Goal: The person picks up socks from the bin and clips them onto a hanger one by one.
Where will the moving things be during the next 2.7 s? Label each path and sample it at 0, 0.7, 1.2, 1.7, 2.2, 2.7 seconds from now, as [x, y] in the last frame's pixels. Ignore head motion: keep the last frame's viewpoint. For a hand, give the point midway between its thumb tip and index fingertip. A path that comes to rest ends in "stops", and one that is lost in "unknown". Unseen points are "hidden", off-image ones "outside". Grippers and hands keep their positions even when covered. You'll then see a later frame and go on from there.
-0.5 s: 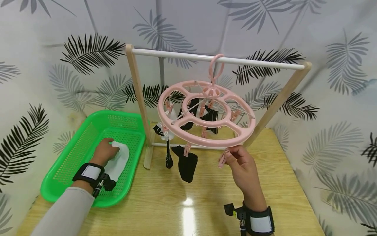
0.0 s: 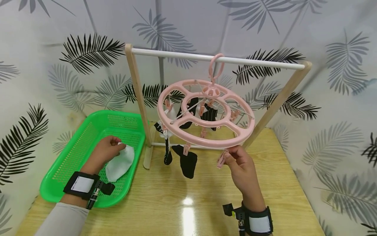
white sock: [120, 163] [140, 165] [191, 193] [205, 183] [213, 175] [214, 177]
left hand: [130, 141] [145, 157] [185, 171] [201, 170] [208, 161] [210, 163]

